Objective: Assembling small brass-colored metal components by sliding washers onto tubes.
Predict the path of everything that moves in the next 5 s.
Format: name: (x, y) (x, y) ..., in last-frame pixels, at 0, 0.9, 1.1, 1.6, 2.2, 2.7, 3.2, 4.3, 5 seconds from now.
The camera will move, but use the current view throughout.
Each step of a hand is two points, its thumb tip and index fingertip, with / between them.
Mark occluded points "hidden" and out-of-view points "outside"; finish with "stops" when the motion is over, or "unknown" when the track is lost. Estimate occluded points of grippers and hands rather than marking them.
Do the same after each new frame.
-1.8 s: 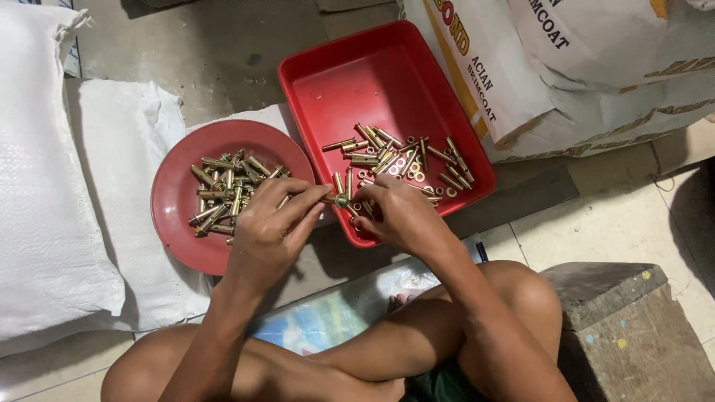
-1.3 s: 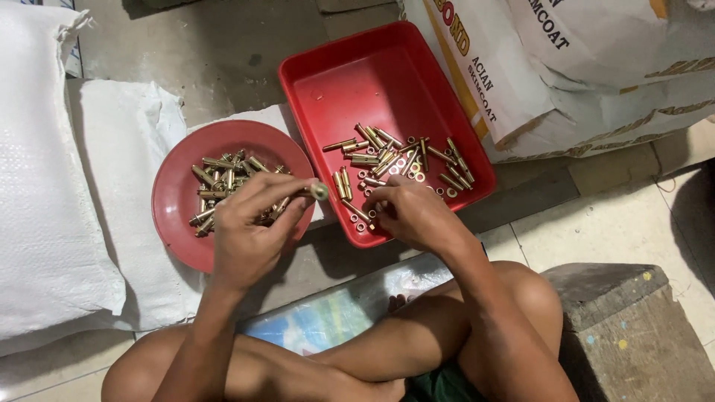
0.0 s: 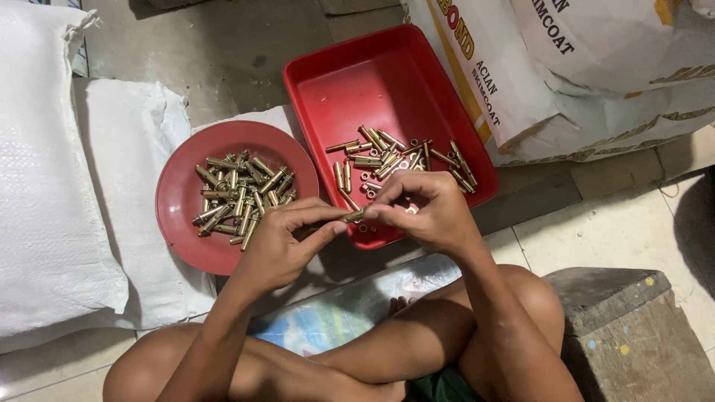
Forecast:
brass sleeve anchor with washer: (353, 216) (352, 193) (353, 188) (310, 173) (354, 201) (359, 210) (341, 185) (353, 198) (354, 203)
left hand: (341, 228)/(352, 218) (349, 209)/(354, 189) (346, 205)/(354, 184) (299, 190)/(308, 172) (340, 216)/(350, 199) (344, 224)/(354, 208) (329, 199)/(338, 181) (337, 213)/(347, 195) (339, 214)/(350, 195)
right hand: (372, 215)/(378, 212) (362, 193)/(359, 178) (369, 183)/(360, 164) (366, 221)/(357, 215) (372, 206)/(370, 182) (370, 212)/(384, 204) (382, 212)/(372, 204) (370, 202)/(368, 186) (371, 207)/(374, 197)

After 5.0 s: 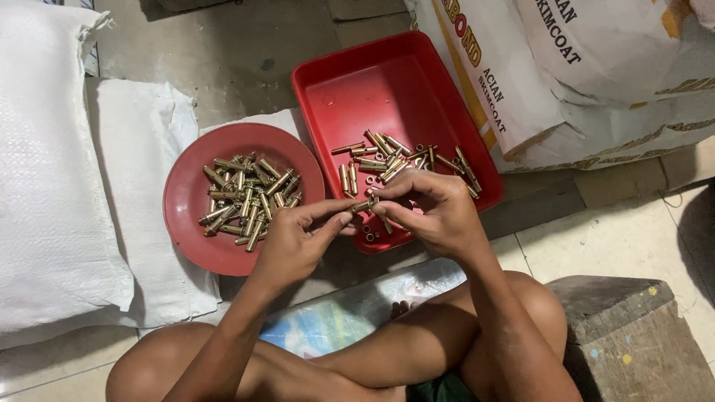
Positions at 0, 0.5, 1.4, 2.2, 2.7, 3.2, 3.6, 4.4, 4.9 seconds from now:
brass sleeve anchor with washer: (361, 207) (366, 208) (371, 210) (368, 207) (371, 208) (371, 209) (373, 210) (365, 211) (373, 217)
small brass nut: (374, 201) (378, 202) (387, 206) (384, 204) (384, 204) (386, 205) (390, 208) (382, 207) (390, 215)
left hand: (346, 217)/(357, 199) (350, 218)/(363, 200) (351, 220)/(364, 203) (351, 214)/(362, 200) (354, 217)/(365, 206) (356, 218)/(366, 203) (356, 218)/(368, 204) (343, 206)/(370, 210) (348, 209)/(366, 238)
right hand: (377, 211)/(381, 201) (381, 211)/(383, 199) (393, 215)/(391, 206) (385, 210)/(384, 201) (391, 207)/(385, 202) (385, 203)/(396, 207) (395, 211)/(394, 205) (386, 213)/(378, 200) (386, 222)/(390, 216)

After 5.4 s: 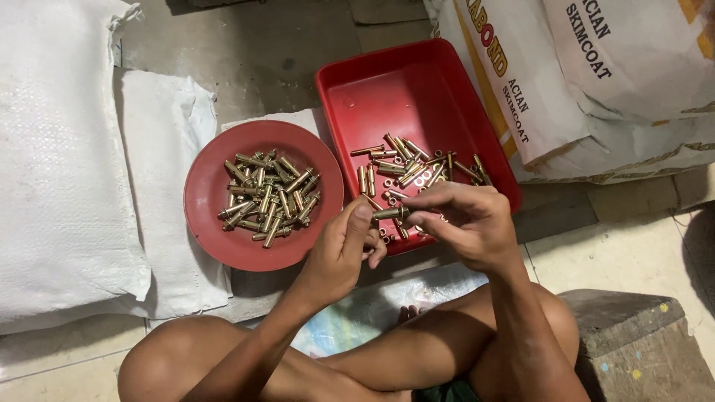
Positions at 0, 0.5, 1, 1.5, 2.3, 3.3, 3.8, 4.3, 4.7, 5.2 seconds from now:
brass sleeve anchor with washer: (388, 213) (383, 212) (385, 214) (374, 207) (388, 223) (397, 227) (396, 225) (394, 227) (397, 228) (381, 212)
small brass nut: (407, 211) (403, 208) (405, 211) (390, 203) (409, 221) (418, 226) (418, 223) (414, 227) (416, 228) (404, 212)
left hand: (358, 206)/(373, 239) (354, 202)/(372, 238) (358, 206)/(374, 240) (341, 196)/(355, 241) (357, 212)/(372, 251) (368, 214)/(378, 255) (366, 215)/(379, 257) (366, 216)/(379, 258) (372, 215)/(382, 261) (351, 205)/(366, 228)
right hand: (413, 219)/(411, 208) (408, 215)/(405, 203) (407, 217)/(408, 209) (403, 215)/(401, 207) (407, 231)/(417, 223) (417, 228)/(423, 242) (455, 217)/(427, 231) (417, 235)/(411, 222) (439, 209)/(431, 229) (402, 221)/(397, 206)

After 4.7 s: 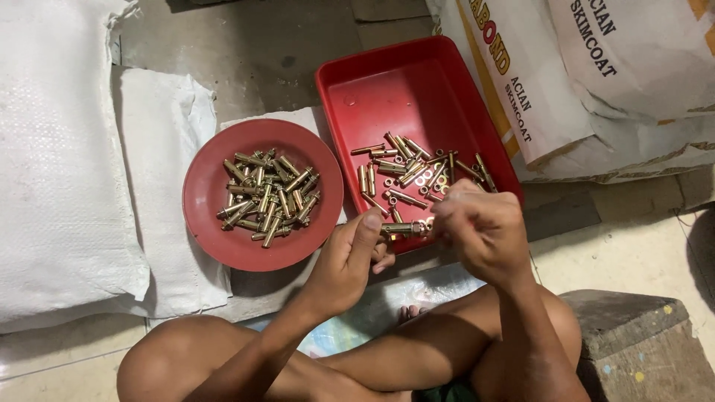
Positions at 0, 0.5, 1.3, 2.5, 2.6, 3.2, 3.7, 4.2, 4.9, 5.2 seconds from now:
brass sleeve anchor with washer: (398, 228) (382, 211) (373, 200) (384, 200) (384, 200) (393, 209) (358, 190) (322, 195) (269, 202) (269, 202)
small brass nut: (417, 228) (404, 212) (396, 200) (403, 198) (401, 199) hidden hidden hidden hidden hidden
left hand: (372, 215)/(383, 261) (352, 205)/(367, 228) (362, 210)/(356, 204) (367, 217)/(366, 209) (369, 221)/(367, 207) (375, 231)/(383, 223) (344, 209)/(350, 196) (318, 190)/(310, 149) (403, 205)/(399, 184) (401, 196)/(401, 173)
right hand: (440, 210)/(432, 229) (403, 221)/(397, 206) (397, 211)/(390, 197) (399, 212)/(398, 195) (398, 216)/(394, 194) (415, 224)/(408, 202) (374, 205)/(369, 186) (424, 190)/(423, 154) (428, 202)/(420, 173) (421, 200)/(421, 183)

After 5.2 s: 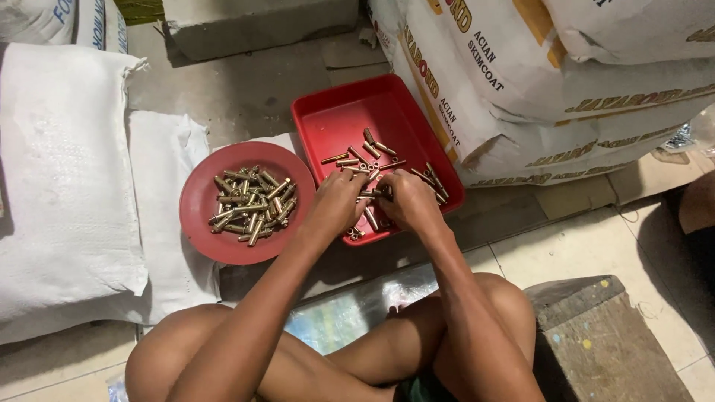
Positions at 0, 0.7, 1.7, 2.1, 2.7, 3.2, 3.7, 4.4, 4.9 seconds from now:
left hand: (365, 201)/(365, 182) (356, 186)/(362, 177) (361, 210)/(363, 197) (361, 187)/(362, 176) (354, 196)/(360, 184) (365, 212)/(362, 199) (350, 169)/(344, 149) (376, 180)/(384, 163) (379, 178)/(378, 169)
right hand: (382, 204)/(382, 190) (389, 176)/(383, 168) (377, 195)/(374, 180) (375, 199)/(373, 188) (372, 181)/(376, 176) (383, 170)/(384, 158) (383, 167)/(376, 158) (413, 144)/(413, 138) (425, 141)/(418, 135)

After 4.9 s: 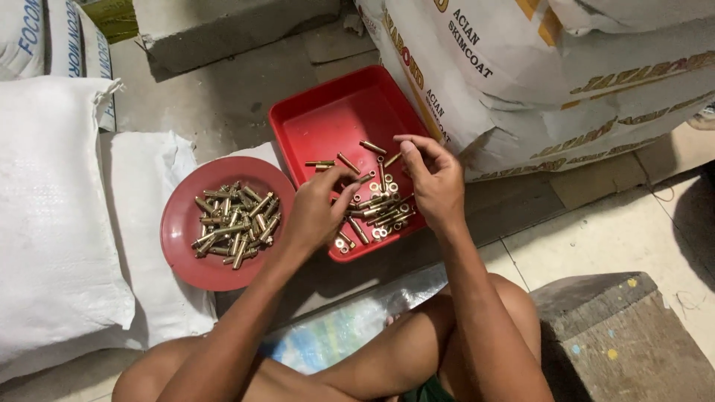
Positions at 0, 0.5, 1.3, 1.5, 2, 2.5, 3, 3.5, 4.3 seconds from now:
brass sleeve tube: (362, 181) (338, 197) (339, 201) (331, 199) (319, 207) (344, 203) (336, 206) (339, 210) (290, 188)
brass threaded bolt: (392, 160) (346, 185) (345, 191) (330, 195) (326, 214) (343, 210) (339, 204) (343, 208) (296, 180)
left hand: (358, 189)/(357, 179) (330, 206)/(337, 189) (337, 208)/(338, 194) (332, 207)/(332, 193) (320, 206)/(322, 210) (341, 223)/(349, 221) (341, 223)/(335, 208) (343, 224)/(337, 208) (282, 202)/(286, 192)
right hand: (403, 145)/(396, 139) (359, 176)/(353, 174) (351, 181)/(338, 177) (334, 195)/(315, 173) (318, 225)/(319, 199) (346, 225)/(337, 183) (352, 203)/(339, 192) (350, 206)/(346, 196) (343, 167)/(338, 160)

